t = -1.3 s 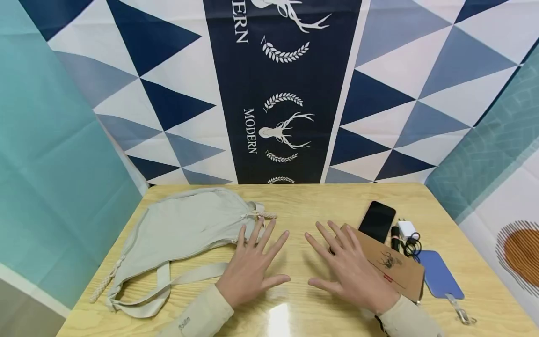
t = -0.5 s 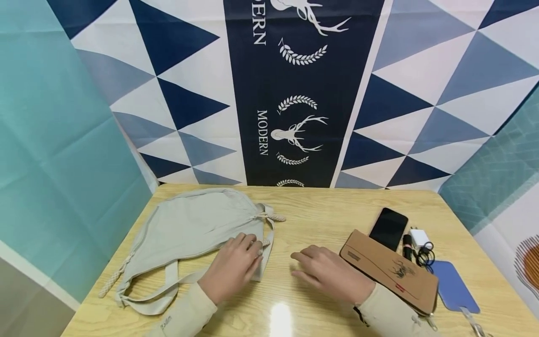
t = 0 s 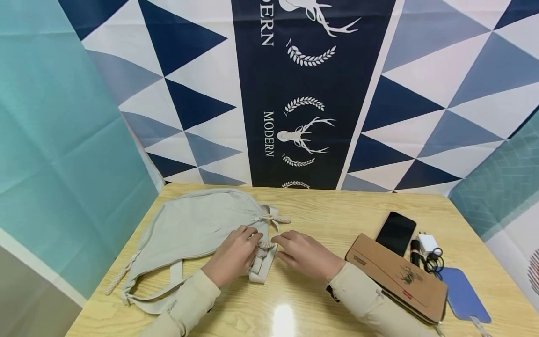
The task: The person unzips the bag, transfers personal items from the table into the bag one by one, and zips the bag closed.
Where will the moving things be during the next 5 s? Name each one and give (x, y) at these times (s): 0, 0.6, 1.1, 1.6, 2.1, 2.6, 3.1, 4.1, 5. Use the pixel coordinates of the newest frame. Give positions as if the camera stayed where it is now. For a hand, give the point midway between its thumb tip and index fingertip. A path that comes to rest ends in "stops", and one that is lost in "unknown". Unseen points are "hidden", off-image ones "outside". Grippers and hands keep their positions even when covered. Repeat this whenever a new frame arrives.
light grey shoulder bag: (200, 229) (199, 230) (197, 230) (198, 231) (206, 233) (208, 233) (207, 232) (211, 233) (221, 234)
left hand: (268, 242) (269, 241) (261, 237) (258, 240) (245, 253) (242, 266) (236, 267) (227, 263) (214, 264)
right hand: (283, 248) (275, 253) (266, 251) (268, 256) (276, 257) (276, 259) (275, 257) (285, 260) (296, 265)

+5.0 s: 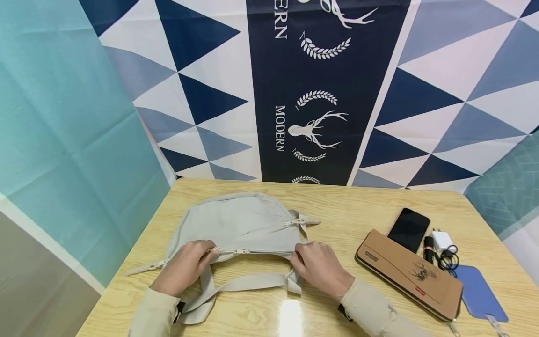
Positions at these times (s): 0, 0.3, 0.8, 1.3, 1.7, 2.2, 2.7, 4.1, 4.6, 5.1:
light grey shoulder bag: (233, 227) (237, 228) (242, 229) (248, 229) (251, 229) (256, 230) (257, 232) (258, 231) (261, 230) (270, 224)
left hand: (227, 257) (226, 258) (222, 259) (211, 260) (204, 262) (193, 267) (188, 274) (256, 270) (257, 256) (261, 237)
right hand: (307, 260) (312, 262) (315, 264) (322, 262) (329, 262) (333, 261) (336, 258) (388, 278) (400, 279) (397, 282)

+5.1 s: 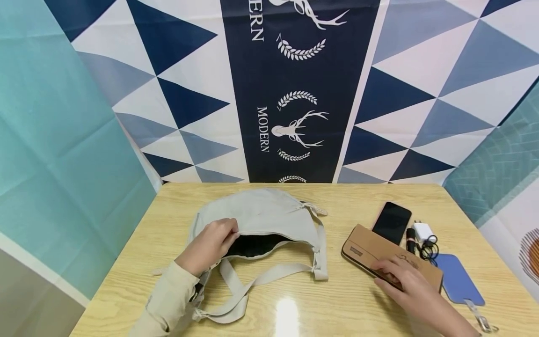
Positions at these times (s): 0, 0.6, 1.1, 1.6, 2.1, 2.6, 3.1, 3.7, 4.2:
light grey shoulder bag: (255, 225) (262, 228) (263, 231) (256, 236) (248, 235) (251, 238) stops
left hand: (247, 238) (253, 223) (254, 227) (238, 209) (224, 196) (237, 208) (240, 212) stops
right hand: (380, 274) (338, 284) (265, 261) (271, 277) (278, 282) (285, 285) (330, 283) (399, 267) (405, 276)

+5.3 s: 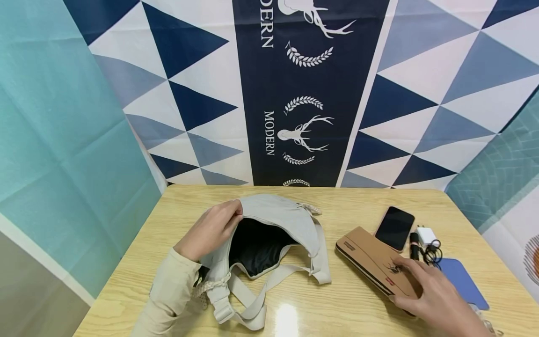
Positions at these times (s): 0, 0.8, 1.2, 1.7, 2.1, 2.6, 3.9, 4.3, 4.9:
brown wallet with deer print: (387, 270) (351, 278) (316, 286) (307, 283) (291, 265) (291, 266) (285, 260) (275, 252) (273, 253)
left hand: (251, 219) (255, 219) (255, 220) (258, 222) (258, 222) (258, 223) stops
right hand: (400, 277) (367, 289) (338, 301) (329, 292) (315, 274) (314, 280) (309, 279) (296, 269) (293, 269)

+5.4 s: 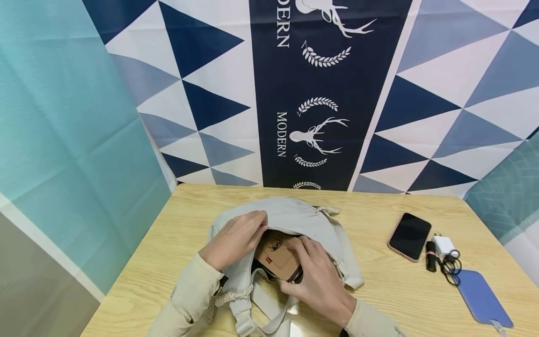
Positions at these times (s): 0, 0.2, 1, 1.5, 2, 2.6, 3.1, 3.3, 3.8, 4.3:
left hand: (275, 229) (274, 228) (272, 226) (278, 225) (275, 213) (274, 205) (271, 206) (270, 206) (271, 212) (274, 219)
right hand: (293, 262) (290, 261) (293, 259) (288, 250) (280, 260) (279, 243) (273, 250) (276, 256) (290, 274) (327, 279)

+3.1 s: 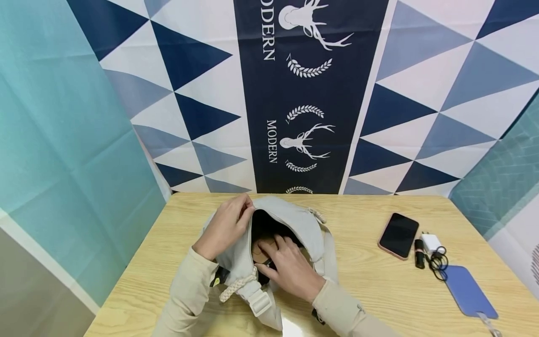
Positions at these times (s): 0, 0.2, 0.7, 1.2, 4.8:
blue card holder with clip: (469, 292) (469, 292) (469, 292) (469, 292) (475, 278)
left hand: (262, 209) (261, 210) (262, 215) (265, 222) (268, 228)
right hand: (266, 252) (269, 258) (283, 275) (318, 278) (509, 289)

